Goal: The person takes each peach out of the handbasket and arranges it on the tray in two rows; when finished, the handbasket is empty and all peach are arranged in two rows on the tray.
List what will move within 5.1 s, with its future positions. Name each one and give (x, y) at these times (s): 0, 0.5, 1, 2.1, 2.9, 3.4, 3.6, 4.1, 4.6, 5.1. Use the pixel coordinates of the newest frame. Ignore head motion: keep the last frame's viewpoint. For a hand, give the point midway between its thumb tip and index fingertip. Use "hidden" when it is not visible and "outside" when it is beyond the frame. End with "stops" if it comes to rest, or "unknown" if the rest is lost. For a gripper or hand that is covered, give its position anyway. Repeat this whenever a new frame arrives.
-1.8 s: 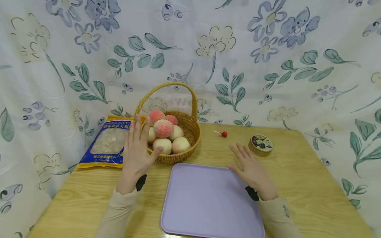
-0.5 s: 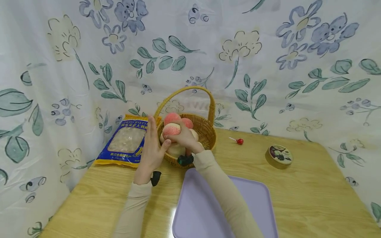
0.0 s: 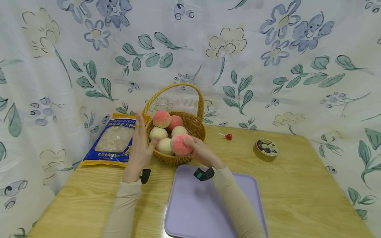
pink and cream peach: (182, 144) (188, 174) (193, 168) (187, 175) stops
pink and cream peach: (185, 147) (185, 147) (185, 147) (185, 147) (185, 147) (183, 147) (183, 144) (191, 139) (213, 157) (209, 170)
right hand: (176, 139) (180, 168) (188, 161) (187, 163) (176, 141) (173, 147) (173, 142) (186, 132) (206, 148) (201, 162)

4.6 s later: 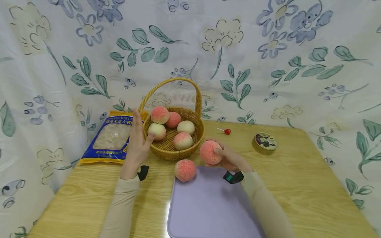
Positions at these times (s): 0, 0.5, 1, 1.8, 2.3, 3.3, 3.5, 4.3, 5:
pink and cream peach: (211, 152) (208, 166) (207, 171) stops
pink and cream peach: (183, 141) (183, 141) (183, 141) (183, 141) (183, 141) (191, 133) (202, 134) (228, 170) (228, 176)
right hand: (203, 144) (199, 157) (198, 162) (197, 136) (169, 133) (181, 130) (192, 131) (218, 168) (217, 173)

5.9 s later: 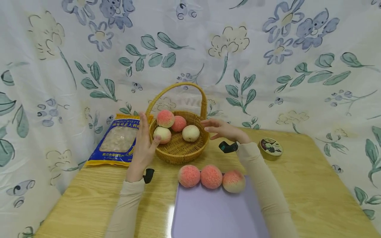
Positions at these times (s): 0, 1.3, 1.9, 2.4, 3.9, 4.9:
pink and cream peach: (190, 134) (188, 132) (230, 141) (259, 171) (254, 183) (254, 183)
right hand: (199, 126) (182, 129) (223, 140) (251, 168) (217, 138) (156, 114)

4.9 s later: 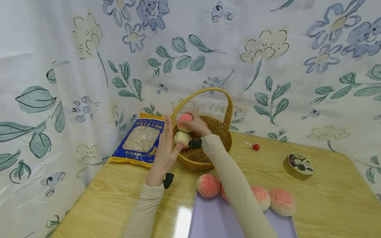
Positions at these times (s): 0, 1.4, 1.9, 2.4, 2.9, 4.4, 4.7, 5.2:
pink and cream peach: (186, 122) (215, 190) (204, 208) (207, 207) stops
pink and cream peach: (182, 139) (182, 139) (182, 139) (182, 139) (182, 139) (195, 132) (219, 135) (258, 163)
right hand: (179, 116) (204, 186) (194, 211) (199, 202) (202, 142) (188, 128) (215, 124) (254, 152)

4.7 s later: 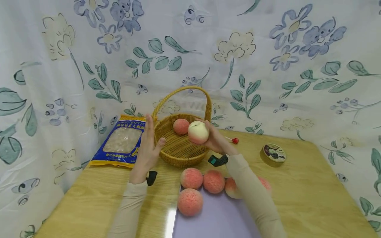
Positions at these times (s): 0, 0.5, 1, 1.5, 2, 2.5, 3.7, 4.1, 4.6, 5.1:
pink and cream peach: (198, 132) (233, 155) (237, 191) (226, 201) (216, 202) stops
pink and cream peach: (181, 126) (181, 126) (181, 126) (181, 126) (181, 126) (181, 126) (179, 125) (174, 132) (188, 128) (219, 149)
right hand: (195, 121) (230, 146) (226, 182) (216, 195) (211, 200) (209, 163) (170, 124) (166, 133) (179, 127) (210, 148)

